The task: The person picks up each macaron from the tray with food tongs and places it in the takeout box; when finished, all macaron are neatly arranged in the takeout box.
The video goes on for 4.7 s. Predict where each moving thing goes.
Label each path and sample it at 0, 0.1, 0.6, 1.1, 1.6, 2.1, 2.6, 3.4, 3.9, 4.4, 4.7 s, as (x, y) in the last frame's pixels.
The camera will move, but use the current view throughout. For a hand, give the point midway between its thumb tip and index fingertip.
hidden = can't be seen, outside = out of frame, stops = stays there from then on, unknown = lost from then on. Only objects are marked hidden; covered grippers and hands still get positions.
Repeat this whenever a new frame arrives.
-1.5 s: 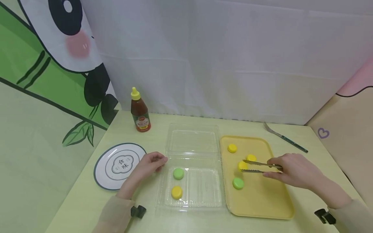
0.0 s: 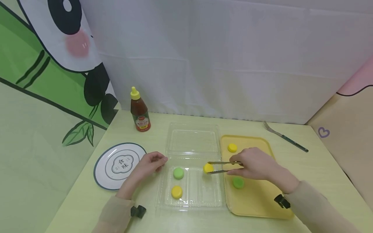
metal food tongs: (225, 167) (223, 167) (216, 168) (213, 169) (211, 170) (210, 170) (210, 170) (210, 170) (214, 168) (220, 166) (226, 165)
yellow macaron: (209, 169) (207, 169) (201, 171) (197, 172) stops
right hand: (227, 171) (226, 171) (215, 171) (212, 172) (210, 171) (209, 171) (208, 172) (209, 172) (213, 171) (219, 170) (226, 169)

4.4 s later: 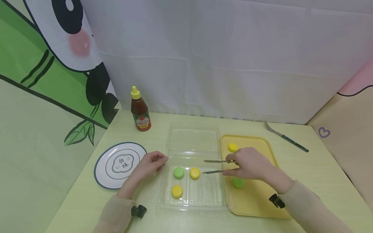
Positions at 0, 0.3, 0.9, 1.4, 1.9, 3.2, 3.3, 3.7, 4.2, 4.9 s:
metal food tongs: (221, 166) (227, 166) (242, 167) (253, 170) (255, 175) (258, 183) (257, 183) (257, 183) (259, 182) (261, 175)
green macaron: (238, 183) (238, 183) (238, 183) (238, 183) (238, 183) (238, 183) (238, 183) (239, 183) (239, 182) (241, 173)
right hand: (220, 170) (227, 169) (241, 171) (252, 175) (254, 180) (254, 187) (254, 186) (254, 186) (257, 185) (259, 180)

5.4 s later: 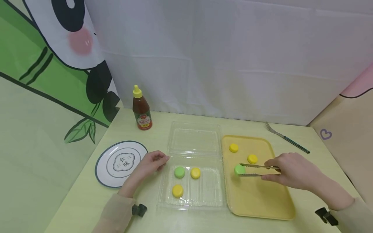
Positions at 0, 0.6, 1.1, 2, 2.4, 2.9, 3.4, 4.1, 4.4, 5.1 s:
metal food tongs: (260, 171) (251, 167) (238, 169) (220, 178) (215, 180) (212, 184) (211, 186) (214, 184) (218, 182) (233, 166)
green macaron: (240, 170) (232, 167) (219, 170) (202, 181) (199, 184) (195, 189) stops
right hand: (259, 175) (251, 172) (240, 174) (220, 180) (218, 183) (215, 187) (215, 189) (214, 186) (218, 184) (232, 170)

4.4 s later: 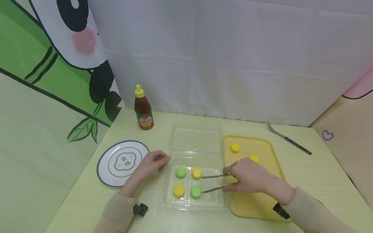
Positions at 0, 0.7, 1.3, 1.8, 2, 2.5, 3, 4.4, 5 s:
metal food tongs: (219, 182) (235, 166) (251, 153) (263, 151) (266, 153) (270, 157) stops
right hand: (219, 184) (233, 170) (250, 157) (261, 156) (264, 157) (268, 160) (269, 162) (272, 164) (272, 161)

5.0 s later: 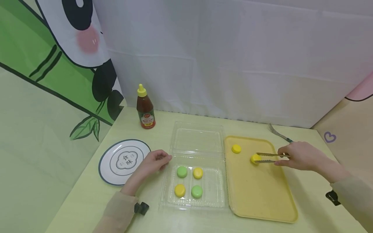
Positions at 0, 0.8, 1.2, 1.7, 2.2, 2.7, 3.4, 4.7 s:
metal food tongs: (273, 158) (266, 153) (258, 152) (248, 153) (239, 158) (233, 164) (229, 168) (227, 169)
yellow macaron: (256, 159) (248, 153) (241, 153) (231, 156) (222, 161) (218, 167) (214, 172) (212, 174)
right hand: (274, 162) (267, 158) (261, 156) (251, 158) (240, 162) (234, 166) (230, 170) (226, 171)

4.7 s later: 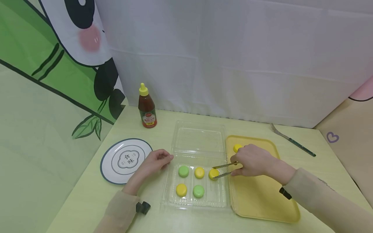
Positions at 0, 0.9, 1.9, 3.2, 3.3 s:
metal food tongs: (228, 169) (229, 169) (229, 168) (248, 154) hidden
right hand: (228, 171) (227, 171) (229, 170) (248, 157) unknown

